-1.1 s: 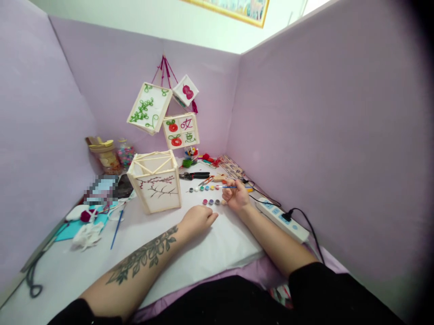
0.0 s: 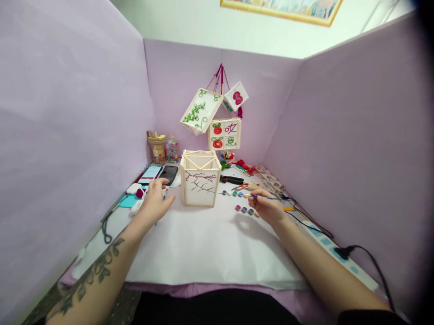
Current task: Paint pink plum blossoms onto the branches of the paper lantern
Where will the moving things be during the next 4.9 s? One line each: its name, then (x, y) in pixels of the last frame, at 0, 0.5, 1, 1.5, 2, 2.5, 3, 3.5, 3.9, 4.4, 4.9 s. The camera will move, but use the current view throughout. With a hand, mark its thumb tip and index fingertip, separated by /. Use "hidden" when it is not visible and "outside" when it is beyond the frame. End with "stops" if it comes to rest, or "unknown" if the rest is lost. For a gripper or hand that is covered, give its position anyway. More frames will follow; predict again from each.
wood-framed paper lantern with plum branches: (201, 179) (200, 180) (206, 192) (210, 201) (212, 203) (212, 202) (212, 202) (213, 204) (211, 206) stops
blue paintbrush: (266, 198) (244, 185) (248, 191) (258, 172) (247, 164) (246, 165) (244, 166) (259, 174) (255, 195) (253, 194) (249, 193)
left hand: (173, 198)/(169, 185) (184, 193)/(179, 180) (193, 194)/(183, 198) (195, 204)/(186, 207) (198, 209)/(189, 212) (198, 209)/(188, 212) (198, 209)/(189, 212) (200, 210)/(190, 214) stops
right hand: (256, 198)/(256, 194) (227, 182)/(229, 180) (230, 191)/(231, 189) (226, 175)/(222, 176) (214, 173)/(212, 175) (213, 172)/(210, 174) (212, 172)/(210, 175) (217, 178)/(215, 178) (216, 186)/(210, 186) stops

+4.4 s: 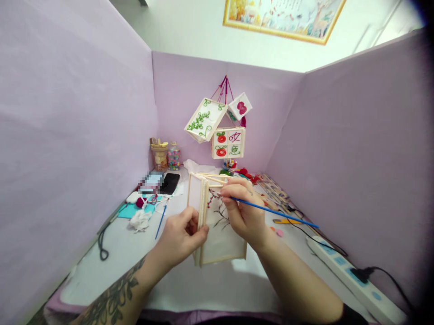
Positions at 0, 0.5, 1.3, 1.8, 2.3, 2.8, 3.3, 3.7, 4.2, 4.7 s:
blue paintbrush: (267, 209) (262, 209) (273, 199) (271, 199) (292, 209) (261, 239) (256, 239) (255, 235) (257, 239) (258, 238)
right hand: (225, 198)/(219, 198) (224, 197)/(218, 198) (229, 194)/(222, 196) (228, 194)/(222, 195) (238, 196)/(231, 197) (222, 210)/(223, 209) stops

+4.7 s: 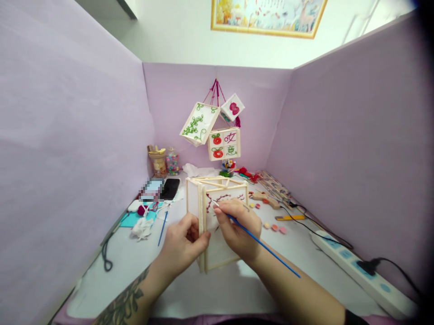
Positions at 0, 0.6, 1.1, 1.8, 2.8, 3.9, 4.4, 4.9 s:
blue paintbrush: (256, 238) (272, 232) (257, 241) (247, 242) (250, 243) (260, 241) (254, 239) (249, 237)
right hand: (219, 211)/(217, 212) (230, 212)/(234, 214) (227, 217)/(226, 217) (222, 216)/(220, 216) (222, 216)/(220, 216) (226, 216)/(228, 216) (223, 214)/(222, 214) (219, 214)/(219, 213)

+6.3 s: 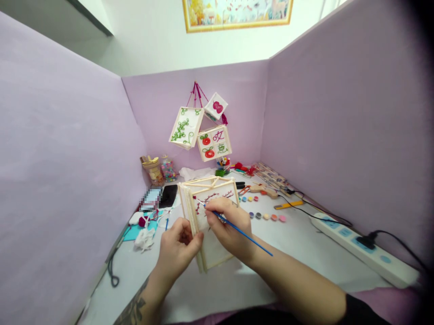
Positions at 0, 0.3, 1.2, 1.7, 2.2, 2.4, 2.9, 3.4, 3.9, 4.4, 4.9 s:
wood-framed paper lantern with plum branches: (210, 224) (209, 224) (207, 217) (208, 216) (204, 208) (201, 205) (197, 203) (200, 205) (200, 203) (197, 199) (196, 195)
blue paintbrush: (237, 229) (238, 230) (256, 194) (250, 198) (247, 204) (240, 199) (261, 184) (261, 186) (255, 192) (229, 212) (227, 210)
left hand: (199, 232)/(191, 238) (199, 232)/(191, 239) (189, 221)/(181, 225) (191, 221)/(182, 225) (190, 221)/(181, 224) (189, 220)/(181, 222) (184, 212)/(178, 217) (185, 213)/(178, 218) (186, 212)/(179, 217) (182, 210)/(178, 208) (187, 215)/(179, 218)
right hand: (210, 212)/(205, 212) (212, 213)/(206, 212) (235, 184)/(233, 178) (229, 194)/(228, 179) (227, 195)/(223, 184) (225, 197)/(225, 181) (246, 179)/(239, 181) (239, 184)/(238, 183) (233, 188)/(231, 187) (216, 201)/(215, 192) (216, 202)/(215, 203)

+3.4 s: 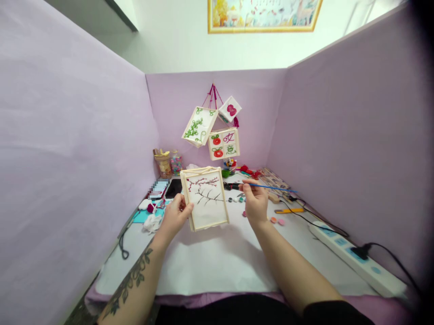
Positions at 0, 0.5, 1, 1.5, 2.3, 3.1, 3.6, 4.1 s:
wood-framed paper lantern with plum branches: (205, 198) (206, 197) (203, 192) (202, 189) (192, 178) (206, 199) (206, 209) (206, 192)
blue paintbrush: (265, 187) (259, 192) (232, 208) (230, 206) (229, 212) hidden hidden hidden
left hand: (192, 203)/(185, 207) (193, 202)/(186, 206) (189, 200)/(185, 199) (193, 205)/(186, 208) (177, 192)/(175, 193) (194, 228)/(186, 223) (184, 247)/(183, 235) (185, 211)/(178, 194)
right hand: (245, 183)/(243, 182) (239, 186)/(237, 185) (221, 197)/(220, 189) (221, 198)/(220, 198) (220, 199)/(221, 184) unknown

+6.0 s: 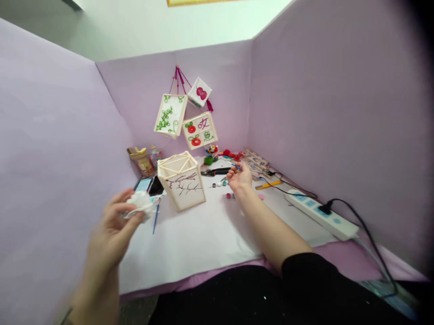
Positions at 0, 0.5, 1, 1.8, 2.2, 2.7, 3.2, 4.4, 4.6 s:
blue paintbrush: (236, 167) (237, 167) (232, 170) (219, 180) (218, 181) (218, 186) (223, 179) stops
crumpled white tissue: (140, 205) (244, 210) (191, 188) (185, 185) (183, 186) (180, 190) (172, 188) (189, 194) (188, 195)
left hand: (147, 210)/(141, 211) (240, 215)/(243, 217) (189, 187)/(190, 190) (189, 196)/(191, 196) (190, 194)/(183, 196) (194, 193)/(176, 181) (182, 190)/(173, 181) (197, 199)/(190, 187) (199, 201)/(188, 186)

